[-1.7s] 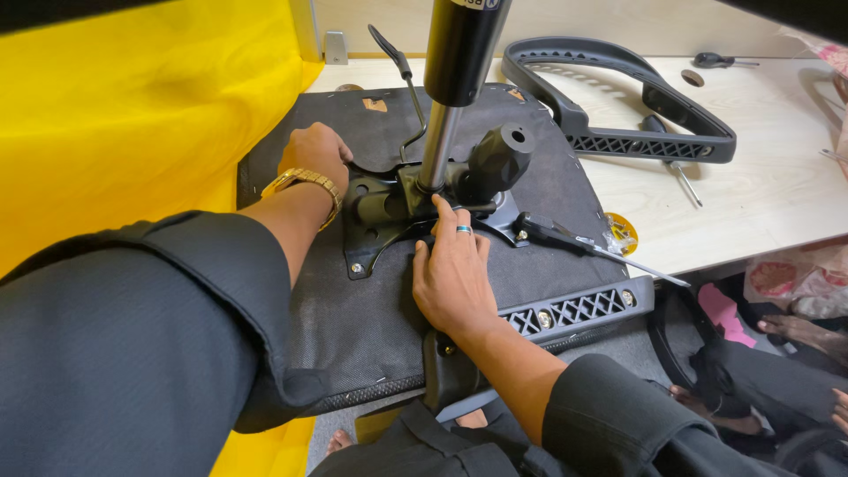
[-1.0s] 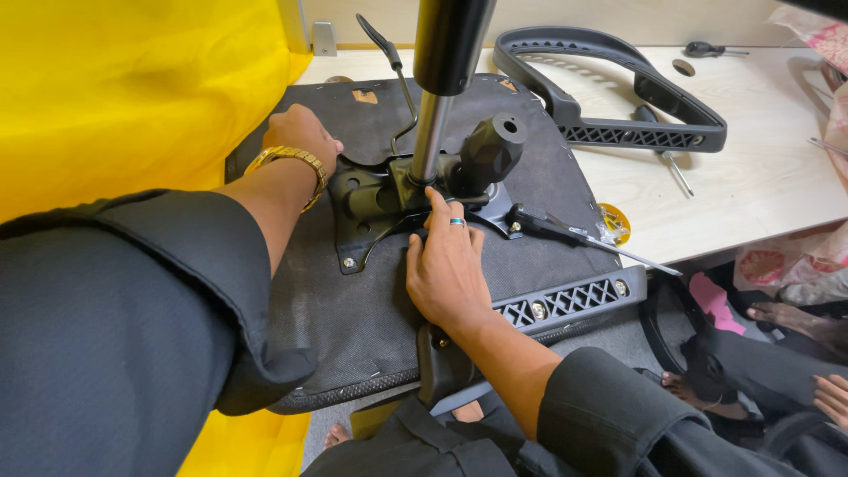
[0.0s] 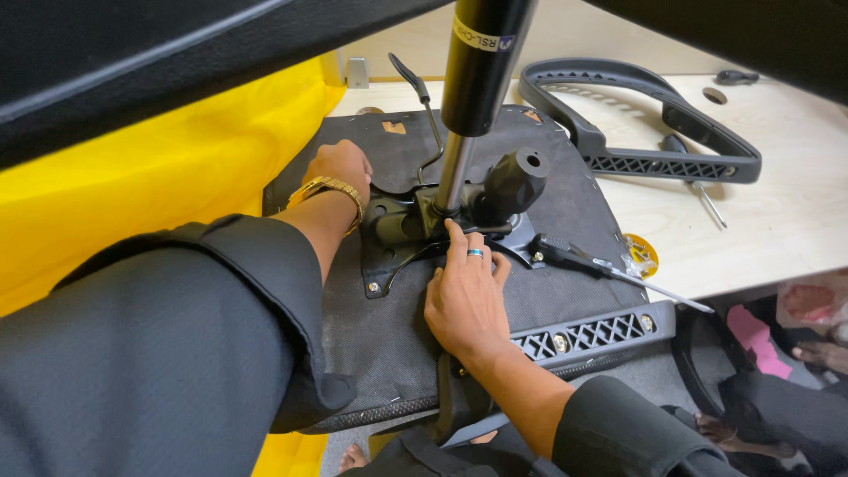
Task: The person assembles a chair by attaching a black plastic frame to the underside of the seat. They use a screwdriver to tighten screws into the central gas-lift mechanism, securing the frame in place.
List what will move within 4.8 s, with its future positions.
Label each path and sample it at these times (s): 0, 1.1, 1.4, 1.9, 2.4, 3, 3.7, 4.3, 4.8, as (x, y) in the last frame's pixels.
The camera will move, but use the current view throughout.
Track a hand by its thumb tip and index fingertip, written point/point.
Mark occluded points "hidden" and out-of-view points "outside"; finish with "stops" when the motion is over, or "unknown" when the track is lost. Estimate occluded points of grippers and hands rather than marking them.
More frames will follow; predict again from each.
left hand: (358, 176)/(364, 180) (367, 175)/(348, 172) (352, 176)/(361, 179) (356, 184)/(362, 181) (362, 176)/(354, 169) (367, 175)/(350, 167) (363, 178)/(356, 178) (365, 171)/(352, 177) (363, 173)/(349, 176)
right hand: (437, 275)/(453, 221) (434, 281)/(448, 225) (436, 280)/(448, 225) (436, 280)/(449, 225) (435, 277)/(449, 221) (434, 277)/(449, 220) (432, 274)/(447, 224) (436, 265)/(435, 307) (431, 279)/(428, 295)

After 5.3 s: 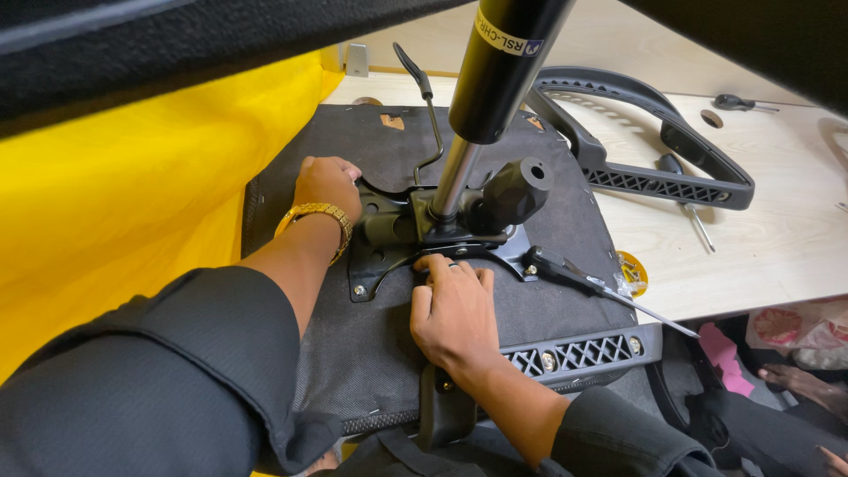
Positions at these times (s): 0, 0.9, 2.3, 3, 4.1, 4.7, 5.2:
left hand: (350, 174)/(355, 177) (370, 173)/(341, 173) (361, 179)/(352, 179) (358, 174)/(353, 171) (362, 179)/(343, 172) (361, 180)/(341, 167) (358, 180)/(352, 172)
right hand: (424, 286)/(421, 268) (418, 272)/(422, 272) stops

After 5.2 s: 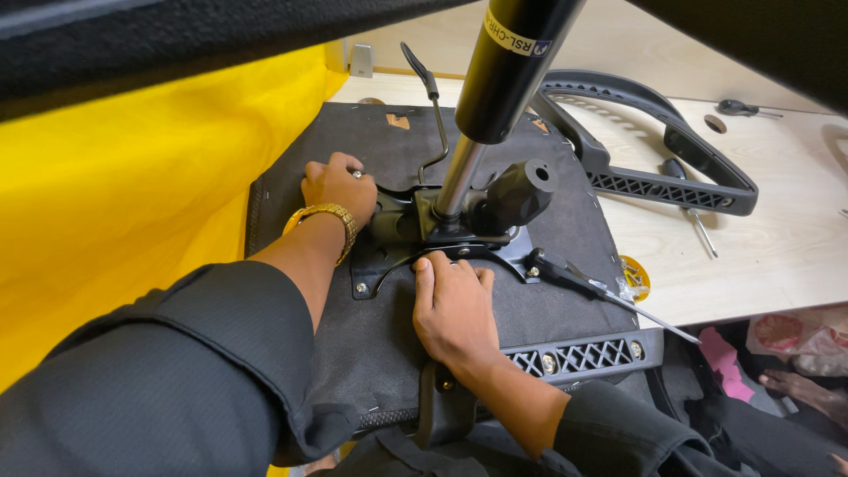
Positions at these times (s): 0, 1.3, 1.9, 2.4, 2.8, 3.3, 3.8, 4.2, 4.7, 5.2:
right hand: (423, 264)/(422, 270) (425, 261)/(423, 270) (427, 260)/(423, 270) (425, 260)/(423, 269) (422, 265)/(427, 272) (422, 266)/(437, 259) stops

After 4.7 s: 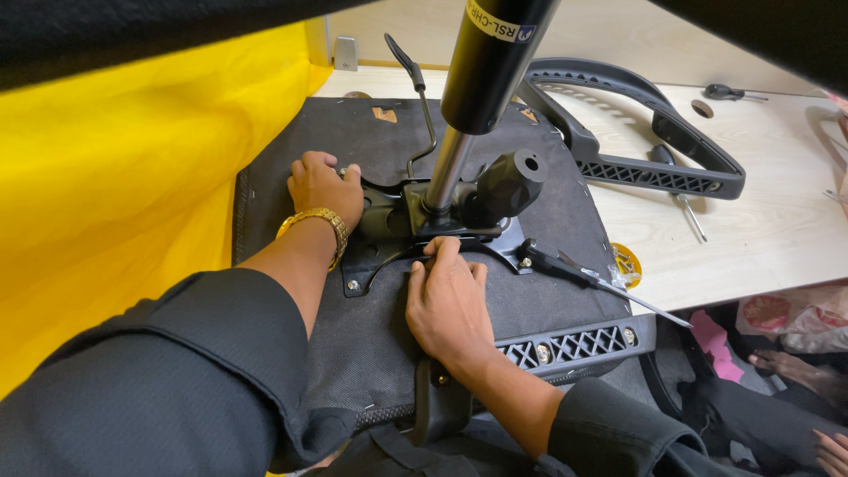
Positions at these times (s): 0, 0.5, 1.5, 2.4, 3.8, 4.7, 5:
left hand: (353, 171)/(334, 162) (343, 176)/(351, 173) (355, 172)/(338, 166) (351, 172)/(353, 174) (353, 170)/(358, 170) (353, 170)/(344, 160) (351, 173)/(350, 169)

